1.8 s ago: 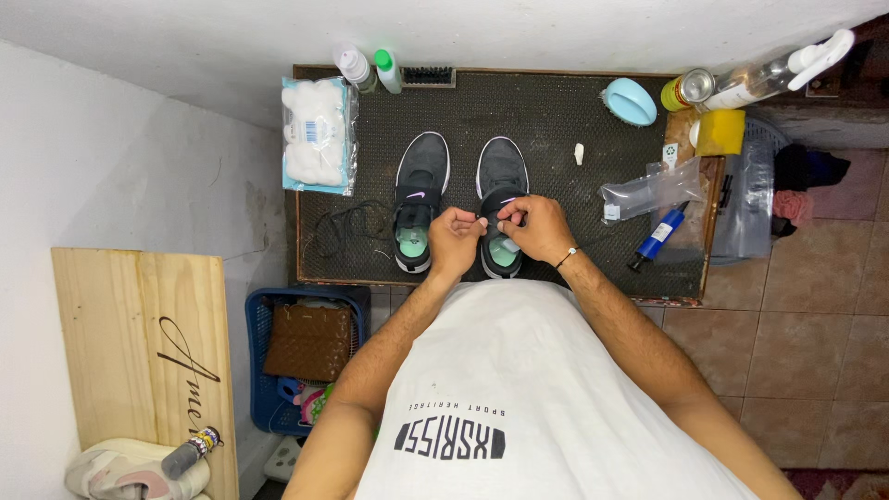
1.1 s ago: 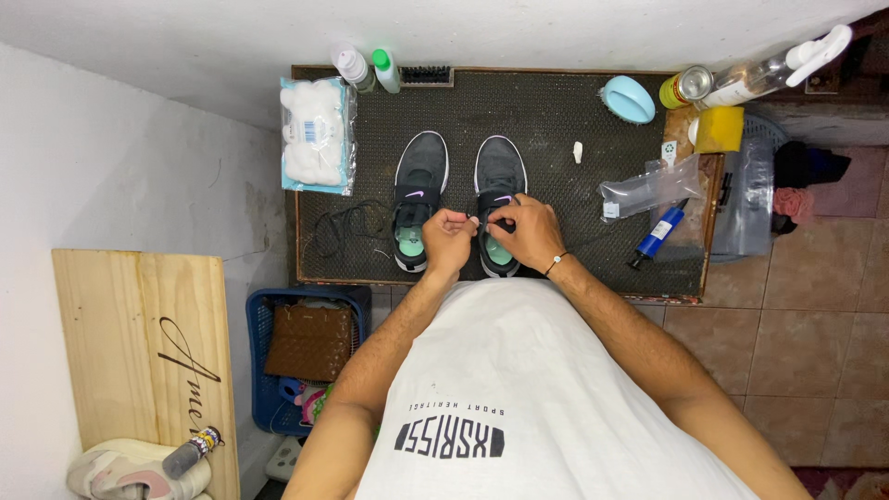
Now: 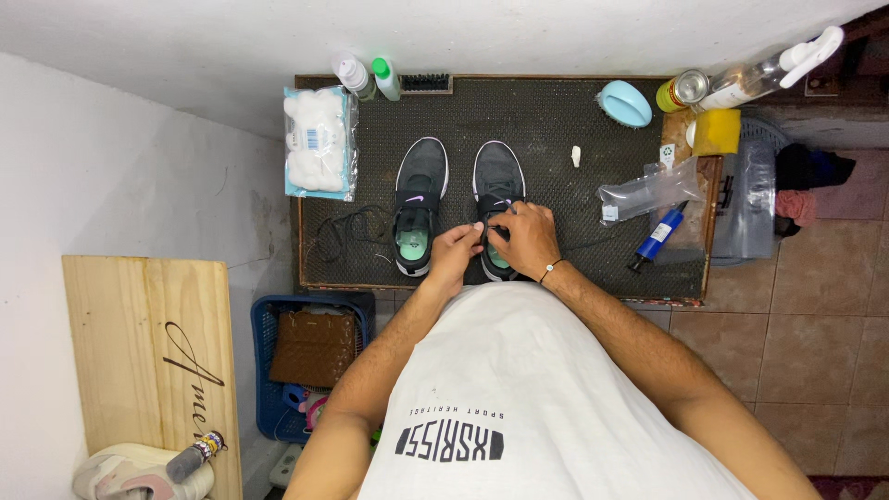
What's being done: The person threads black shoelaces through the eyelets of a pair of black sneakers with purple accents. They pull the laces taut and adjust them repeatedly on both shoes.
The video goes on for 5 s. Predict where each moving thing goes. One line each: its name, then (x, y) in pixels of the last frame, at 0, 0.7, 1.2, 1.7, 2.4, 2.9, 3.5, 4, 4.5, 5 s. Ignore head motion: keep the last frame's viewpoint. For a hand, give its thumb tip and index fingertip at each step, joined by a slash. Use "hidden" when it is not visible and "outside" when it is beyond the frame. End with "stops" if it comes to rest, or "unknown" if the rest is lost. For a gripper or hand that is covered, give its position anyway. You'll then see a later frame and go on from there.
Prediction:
black shoelace: (488, 225) (500, 217) (541, 222) (525, 236) (491, 222) (493, 222) (502, 225) (506, 224) (520, 223) (523, 230)
right hand: (491, 234)/(491, 227) (514, 228)/(512, 225) (614, 218)/(614, 215) (583, 226)/(590, 222) (495, 221)/(495, 217) (498, 218)/(509, 226) (530, 226)/(535, 225) (529, 222)/(532, 228) (556, 216)/(560, 223) (558, 225)/(561, 234)

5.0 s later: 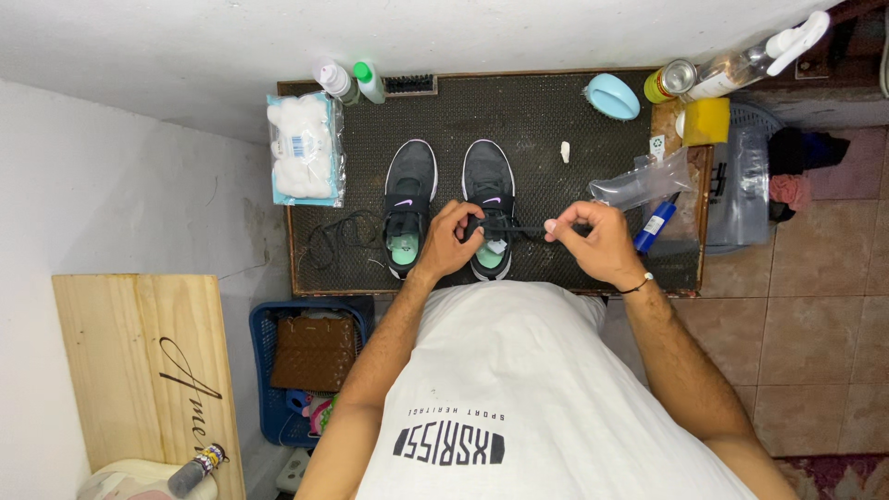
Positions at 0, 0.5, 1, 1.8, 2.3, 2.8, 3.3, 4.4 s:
black shoelace: (513, 229) (466, 225) (495, 220) (531, 222) (566, 223) (573, 219) (523, 225) (517, 224)
left hand: (480, 231)/(480, 216) (411, 208)/(413, 215) (490, 228)/(494, 204) (532, 237)/(534, 229) (554, 220)/(551, 227) (574, 219)/(566, 229) (526, 215)/(526, 210) (514, 234)/(513, 228)
right hand: (547, 223)/(550, 232) (511, 220)/(505, 210) (510, 224)/(511, 219) (551, 221)/(543, 223) (593, 223)/(591, 225) (584, 214)/(587, 220) (530, 219)/(534, 216) (514, 232)/(517, 223)

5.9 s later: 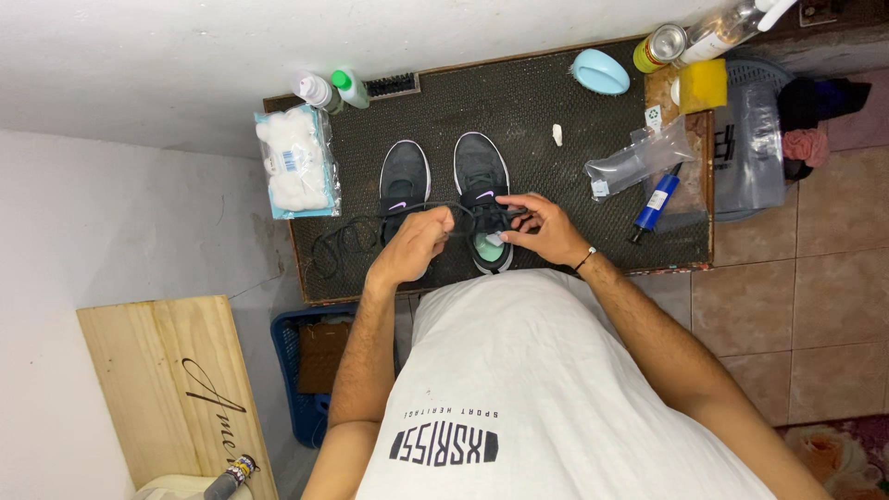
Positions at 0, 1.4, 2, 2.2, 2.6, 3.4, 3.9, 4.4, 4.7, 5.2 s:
black shoelace: (479, 212) (480, 217) (481, 218) (482, 223) (485, 229) (482, 231) (488, 212) (491, 213) (498, 206) (507, 149)
left hand: (441, 222)/(441, 238) (477, 237)/(461, 238) (473, 252)/(467, 254) (474, 258)/(467, 263) (443, 279)/(442, 284) (413, 282)/(410, 286) (458, 221)/(463, 215) (493, 241)/(499, 216) (501, 221)/(498, 217) (502, 166)/(508, 155)
right hand: (503, 237)/(501, 196) (496, 243)/(494, 208) (501, 227)/(519, 228) (513, 224)/(518, 217) (520, 224)/(522, 218) (520, 224)/(522, 213) (500, 214)/(500, 209) (503, 212)/(502, 214) (508, 202)/(509, 196) (510, 152)/(513, 152)

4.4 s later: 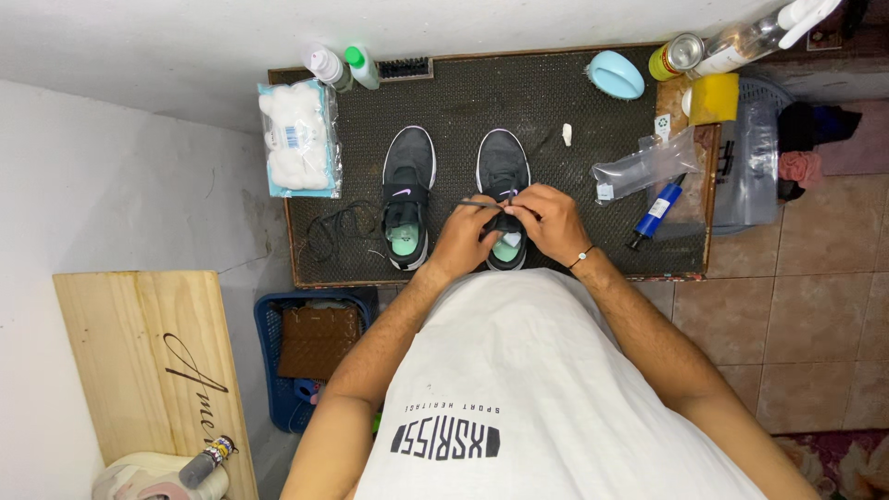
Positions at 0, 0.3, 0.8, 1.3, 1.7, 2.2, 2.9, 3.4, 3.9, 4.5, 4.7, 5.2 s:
black shoelace: (497, 206) (506, 198) (523, 140) (526, 140) (506, 192) (508, 204) (524, 142) (549, 197) (515, 216) (507, 204) stops
left hand: (497, 234)/(505, 209) (508, 214)/(505, 210) (519, 157)/(525, 146) (522, 171)/(513, 177) (515, 214)/(493, 202) (502, 213)/(508, 201) (527, 205)/(535, 202) (505, 220)/(541, 199) (507, 205)/(509, 184) (508, 209)/(515, 179) (508, 208)/(516, 178) (501, 204)/(506, 190)
right hand: (510, 206)/(509, 207) (515, 196)/(517, 189) (526, 144)/(529, 144) (522, 115)/(525, 113) (529, 135)/(537, 115) (510, 211)/(512, 204) (512, 115)/(507, 132) (549, 212)/(552, 210) (490, 227)/(492, 218) (505, 218)/(514, 190) (505, 216)/(511, 194) (514, 209)/(514, 200)

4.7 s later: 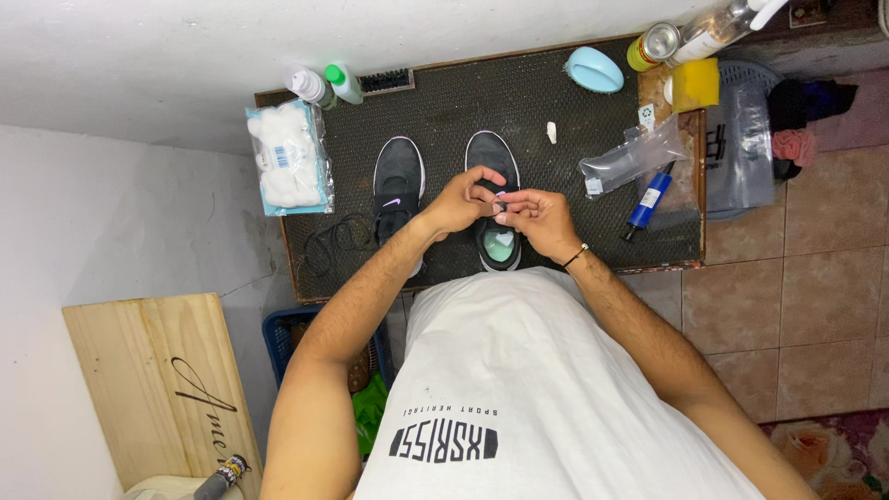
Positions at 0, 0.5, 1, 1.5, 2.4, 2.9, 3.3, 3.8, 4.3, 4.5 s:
black shoelace: (500, 206) (497, 211) (497, 221) (497, 203) (497, 211) (522, 227) (517, 216) (511, 202) stops
left hand: (498, 211)/(504, 181) (490, 208)/(494, 194) (494, 207)/(494, 208) (500, 168)/(499, 176) (468, 170)/(460, 164) (482, 144)/(496, 132) (483, 143)/(503, 148) (445, 122)/(463, 127) (449, 114)/(473, 126) (450, 115)/(475, 126)
right hand: (497, 219)/(502, 197) (504, 212)/(503, 204) (505, 216)/(501, 213) (497, 213)/(499, 213) (517, 187)/(521, 168) (488, 201)/(505, 164) (486, 194)/(502, 169) (545, 208)/(551, 201) (523, 237)/(525, 237) (523, 231)/(524, 234)

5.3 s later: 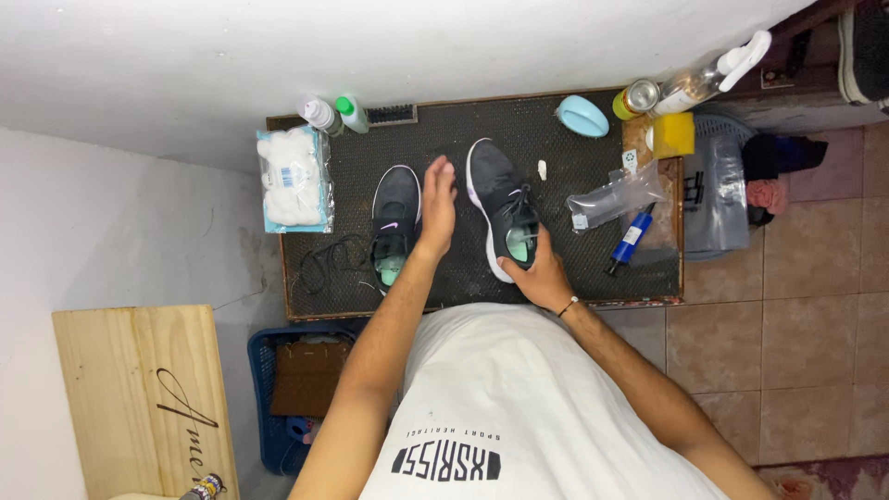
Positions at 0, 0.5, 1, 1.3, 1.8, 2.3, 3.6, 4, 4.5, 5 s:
black sneaker with purple logo: (503, 207) (518, 164) (499, 168) stops
black sneaker with purple logo: (394, 228) (394, 228) (394, 228) (391, 231) (429, 227) (438, 237) (442, 239) (431, 241) stops
black shoelace: (520, 201) (526, 163) (517, 162) stops
black shoelace: (332, 262) (332, 262) (332, 262) (332, 262) (332, 262) (332, 262) (332, 262) (332, 262) (412, 247) (444, 240)
left hand: (445, 165)/(444, 156) (478, 275)/(480, 269) (377, 272)/(353, 248) (388, 259)/(382, 240) (424, 263)/(418, 241) (455, 173)/(435, 173) (443, 169)/(441, 179) (361, 211)/(369, 198) (381, 259)/(380, 254) (403, 260)/(406, 258)
right hand: (498, 259)/(530, 222) (505, 219)/(548, 179) (445, 266)/(444, 238) (411, 256)/(419, 223) (445, 259)/(457, 217) (453, 259)/(446, 247) (464, 258)/(472, 257) (466, 266)/(471, 261) (393, 259)/(381, 246) (426, 250)/(433, 262)

